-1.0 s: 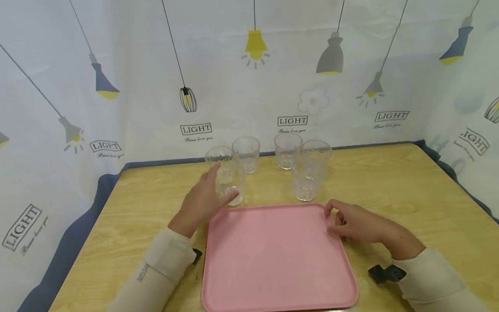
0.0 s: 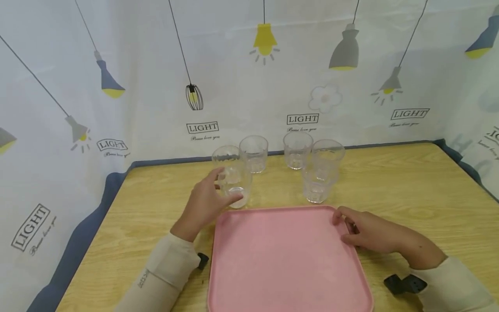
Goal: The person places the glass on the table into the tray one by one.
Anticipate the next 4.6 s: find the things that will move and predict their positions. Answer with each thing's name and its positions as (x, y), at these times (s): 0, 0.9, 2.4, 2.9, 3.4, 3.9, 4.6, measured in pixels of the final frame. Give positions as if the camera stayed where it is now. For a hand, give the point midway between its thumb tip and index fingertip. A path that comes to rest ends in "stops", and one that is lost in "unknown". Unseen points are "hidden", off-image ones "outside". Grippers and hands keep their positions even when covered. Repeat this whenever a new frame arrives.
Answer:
clear plastic glass: (236, 186) (240, 195) (240, 217) stops
left hand: (235, 179) (239, 188) (238, 210) (238, 209) (236, 191) (225, 179) (222, 158)

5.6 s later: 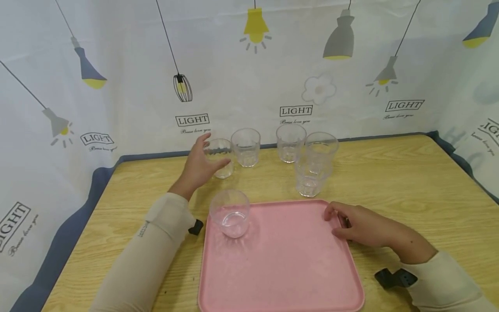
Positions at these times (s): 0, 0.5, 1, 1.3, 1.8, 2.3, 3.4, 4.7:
clear plastic glass: (219, 159) (215, 159) (205, 163) (197, 166) (185, 179) (178, 203) (200, 255) (229, 258)
left hand: (222, 146) (218, 145) (208, 149) (202, 155) (187, 169) (181, 191) (205, 253) (234, 255)

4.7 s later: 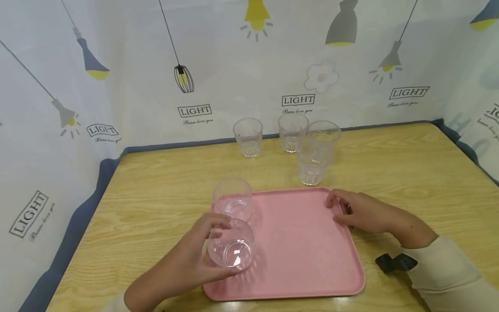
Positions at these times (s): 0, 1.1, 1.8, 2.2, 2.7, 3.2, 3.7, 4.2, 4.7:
left hand: (238, 243) (199, 196) (216, 182) (226, 190) (228, 194) stops
right hand: (326, 209) (326, 209) (326, 209) (327, 210) (327, 210) (328, 190) (322, 157) (314, 153) (314, 155)

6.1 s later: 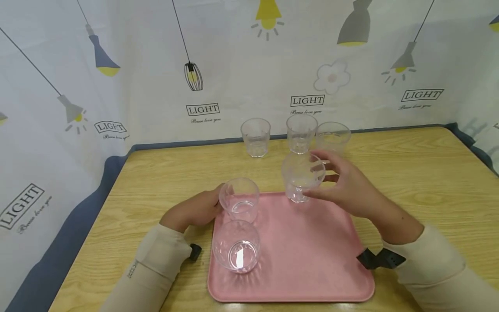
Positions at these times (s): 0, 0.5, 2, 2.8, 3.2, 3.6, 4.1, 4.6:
clear plastic glass: (302, 177) (291, 186) (282, 201) stops
right hand: (303, 171) (293, 181) (283, 193) (290, 178) (302, 166) (323, 145) (330, 133) (332, 133)

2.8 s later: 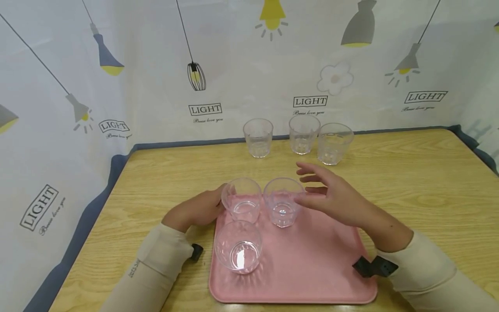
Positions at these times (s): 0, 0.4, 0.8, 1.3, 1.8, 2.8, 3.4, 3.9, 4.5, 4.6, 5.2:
clear plastic glass: (334, 144) (334, 144) (334, 144) (334, 144) (333, 145) (333, 145) (329, 146) (332, 163) (337, 179) (337, 182) (326, 203)
right hand: (293, 179) (305, 167) (326, 146) (332, 134) (335, 134) (331, 135) (328, 136) (330, 153) (334, 173) (332, 175) (321, 198)

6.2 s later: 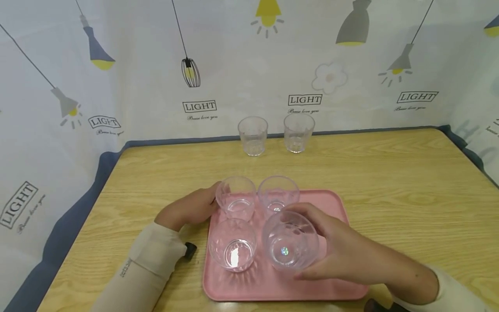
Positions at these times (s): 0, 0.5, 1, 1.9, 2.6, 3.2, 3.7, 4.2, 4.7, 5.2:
right hand: (287, 238) (281, 244) (279, 242) (285, 237) (298, 208) (304, 185) (302, 167) (309, 140) (306, 131) (301, 126)

